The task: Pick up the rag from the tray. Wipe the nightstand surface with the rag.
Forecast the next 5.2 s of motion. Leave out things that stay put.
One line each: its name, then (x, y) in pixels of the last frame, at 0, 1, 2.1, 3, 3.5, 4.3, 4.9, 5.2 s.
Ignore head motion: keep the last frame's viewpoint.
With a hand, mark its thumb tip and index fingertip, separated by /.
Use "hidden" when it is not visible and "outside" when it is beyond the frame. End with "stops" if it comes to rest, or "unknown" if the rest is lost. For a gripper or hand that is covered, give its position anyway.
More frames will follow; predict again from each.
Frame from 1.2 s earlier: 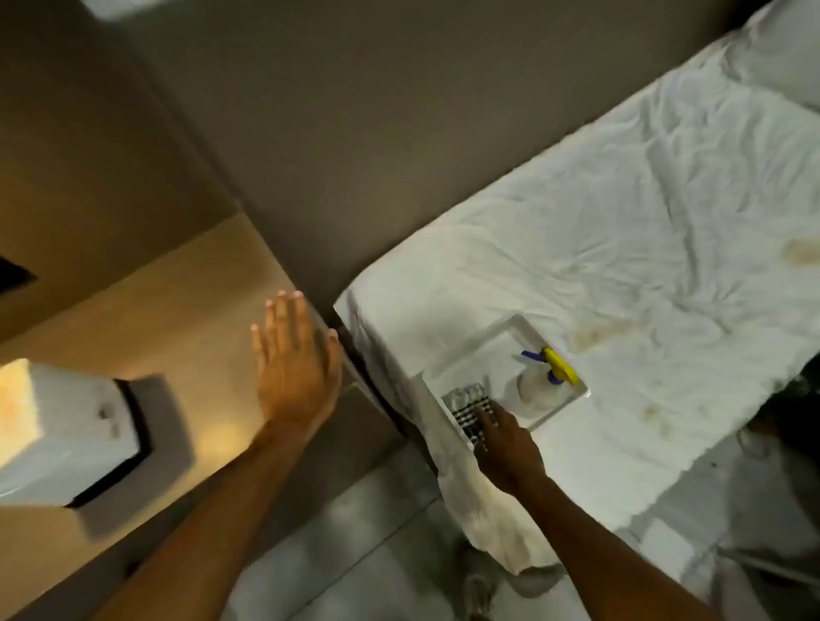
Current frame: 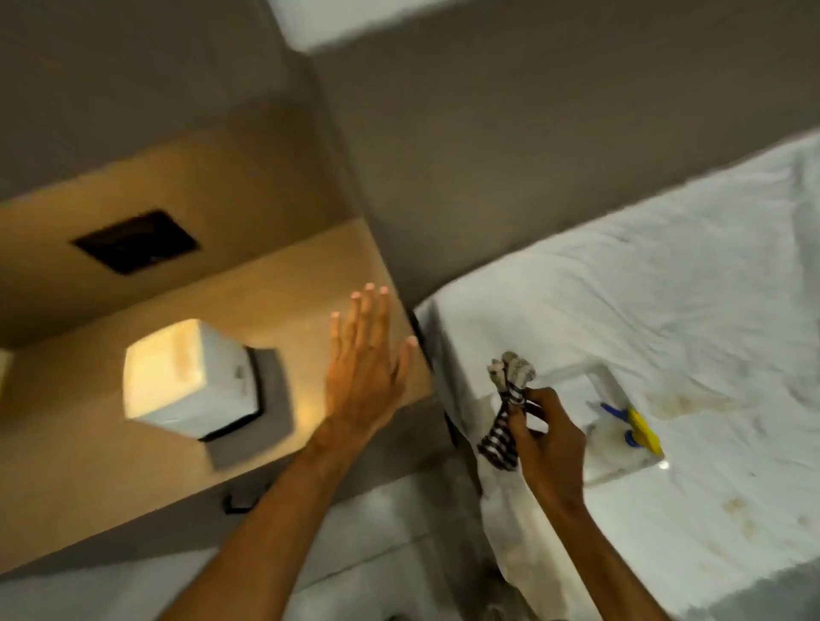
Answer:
checkered rag: (507, 410) (145, 344) (143, 330) (136, 339) (149, 337) (170, 357) (164, 346) (219, 379)
left hand: (406, 340)/(378, 295) (155, 375)/(141, 335) (146, 370)/(131, 335) (149, 370)/(140, 332) (148, 368)/(137, 332) (149, 371)/(139, 334) (149, 366)/(136, 331) (158, 351)/(161, 327)
right hand: (518, 405)/(521, 396) (157, 389)/(151, 351) (144, 365)/(156, 318) (131, 385)/(138, 343) (143, 384)/(151, 343) (189, 414)/(163, 364) (179, 403)/(168, 358) (235, 385)/(234, 359)

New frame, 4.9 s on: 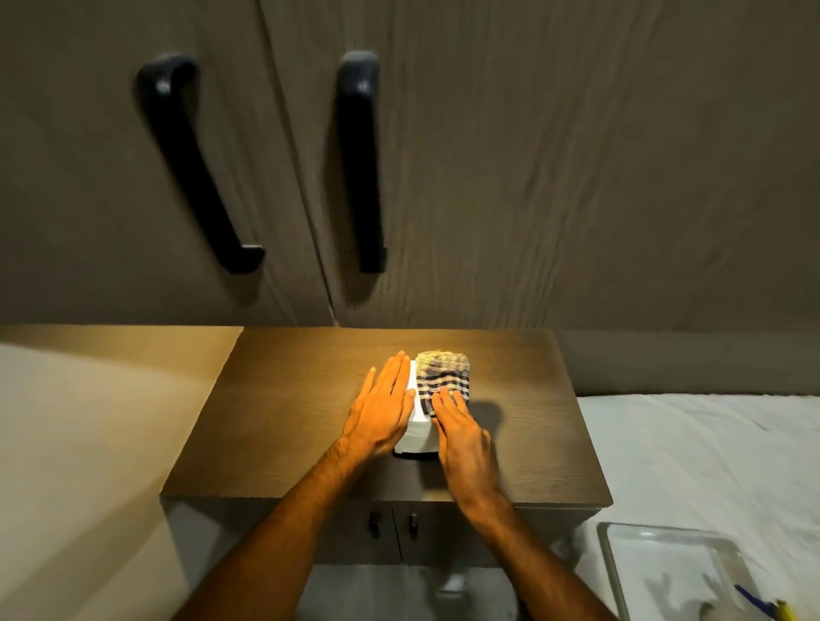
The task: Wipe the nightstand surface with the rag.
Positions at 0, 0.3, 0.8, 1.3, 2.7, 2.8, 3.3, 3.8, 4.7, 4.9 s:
checkered rag: (443, 380) (487, 424) (475, 422) (465, 414) (463, 400) (466, 402) (467, 416) (464, 394) (465, 376) (465, 399)
left hand: (411, 387)/(401, 356) (428, 380)/(420, 359) (446, 374)/(438, 361) (451, 375)/(439, 355) stops
right hand: (439, 427)/(442, 390) (499, 433)/(502, 413) (476, 430)/(473, 418) (459, 422)/(461, 405) (457, 421)/(455, 405) (459, 418)/(457, 400) (454, 434)/(461, 410) (455, 416)/(454, 399) (463, 389)/(456, 382) (457, 417)/(458, 403)

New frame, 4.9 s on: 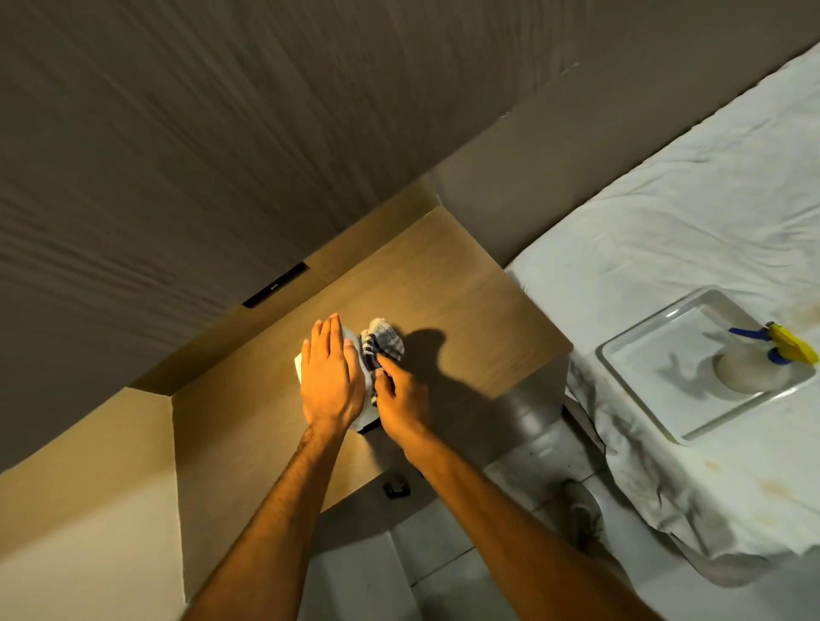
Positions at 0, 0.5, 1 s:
checkered rag: (379, 348) (377, 342) (390, 378)
right hand: (379, 371)/(377, 355) (377, 365)/(375, 348) (391, 388)/(386, 377)

